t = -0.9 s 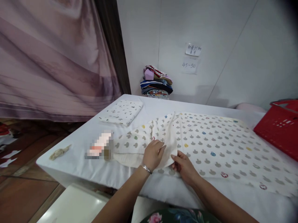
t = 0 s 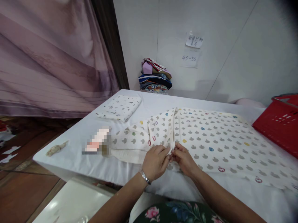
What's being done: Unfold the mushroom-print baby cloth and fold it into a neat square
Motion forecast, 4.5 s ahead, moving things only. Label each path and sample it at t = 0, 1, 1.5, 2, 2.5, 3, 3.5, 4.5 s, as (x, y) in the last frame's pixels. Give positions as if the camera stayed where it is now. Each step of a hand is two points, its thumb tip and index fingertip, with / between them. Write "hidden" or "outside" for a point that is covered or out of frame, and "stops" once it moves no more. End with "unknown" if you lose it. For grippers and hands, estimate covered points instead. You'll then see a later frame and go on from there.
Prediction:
mushroom-print baby cloth: (193, 139) (178, 134) (176, 128) (175, 129) (172, 128) stops
left hand: (168, 157)/(172, 151) (124, 86)/(124, 87) (127, 90)/(125, 93) (136, 99)/(138, 98) (145, 104)/(146, 104) (143, 102)/(145, 101) (151, 104)/(152, 105) (155, 108)/(155, 105)
right hand: (171, 150)/(170, 148) (179, 151)/(178, 152) unknown

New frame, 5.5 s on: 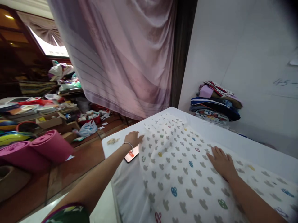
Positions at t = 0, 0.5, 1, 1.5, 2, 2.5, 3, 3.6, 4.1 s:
mushroom-print baby cloth: (203, 183) (206, 181) (205, 179) (205, 179) (203, 178) (205, 186) outside outside outside
left hand: (144, 136)/(141, 135) (146, 137)/(143, 137) (144, 134)/(142, 136) (139, 134)/(134, 137) (137, 136)/(136, 134) (143, 131)/(140, 131) outside unknown
right hand: (209, 155)/(212, 148) (210, 155)/(212, 149) (210, 155)/(212, 149) (210, 155)/(211, 149) (208, 154)/(211, 148) (210, 157)/(208, 151) outside unknown

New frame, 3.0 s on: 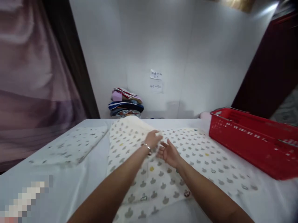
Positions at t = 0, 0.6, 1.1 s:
mushroom-print baby cloth: (168, 166) (177, 158) (178, 159)
left hand: (162, 137)/(161, 135) (180, 198)/(185, 181) (169, 194)/(169, 188)
right hand: (167, 138)/(159, 143) (198, 168)/(196, 166) (203, 165)/(201, 158)

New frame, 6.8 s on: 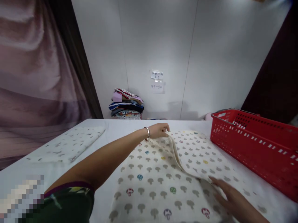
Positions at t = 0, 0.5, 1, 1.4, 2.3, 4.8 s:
mushroom-print baby cloth: (175, 173) (174, 181) (176, 174) (175, 172) (175, 169) (182, 169)
left hand: (165, 133)/(166, 129) (172, 150)/(170, 148) (164, 156)/(165, 153) (166, 154)/(164, 153) (164, 144)/(161, 144) (142, 171)/(140, 164)
right hand: (222, 203)/(216, 194) (172, 152)/(173, 148) (168, 155)/(170, 146) (168, 155)/(167, 150) (170, 158)/(169, 147) (257, 201)/(259, 204)

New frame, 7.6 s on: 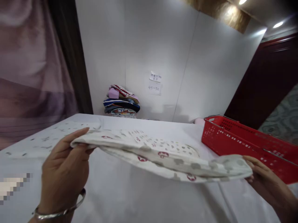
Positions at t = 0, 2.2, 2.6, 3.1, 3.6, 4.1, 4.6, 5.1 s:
mushroom-print baby cloth: (158, 152) (139, 157) (138, 158) (140, 155) (140, 155) (139, 156) (140, 154) (140, 158)
right hand: (246, 163)/(240, 158) (179, 168)/(177, 168) (153, 143)/(154, 137) (168, 132)/(166, 133) (165, 135)/(166, 135) (163, 136)/(161, 135) (166, 132)/(164, 133) (168, 133)/(168, 133)

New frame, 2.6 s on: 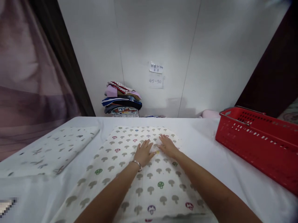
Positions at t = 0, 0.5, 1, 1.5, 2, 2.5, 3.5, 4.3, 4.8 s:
mushroom-print baby cloth: (142, 166) (145, 161) stops
right hand: (159, 147)/(160, 139) (175, 132)/(173, 132) (172, 135)/(173, 134) (170, 136)/(167, 136) (173, 132)/(171, 132) (175, 132)/(175, 132) (173, 134)/(172, 133) (173, 134)/(175, 134) (178, 130)/(177, 129)

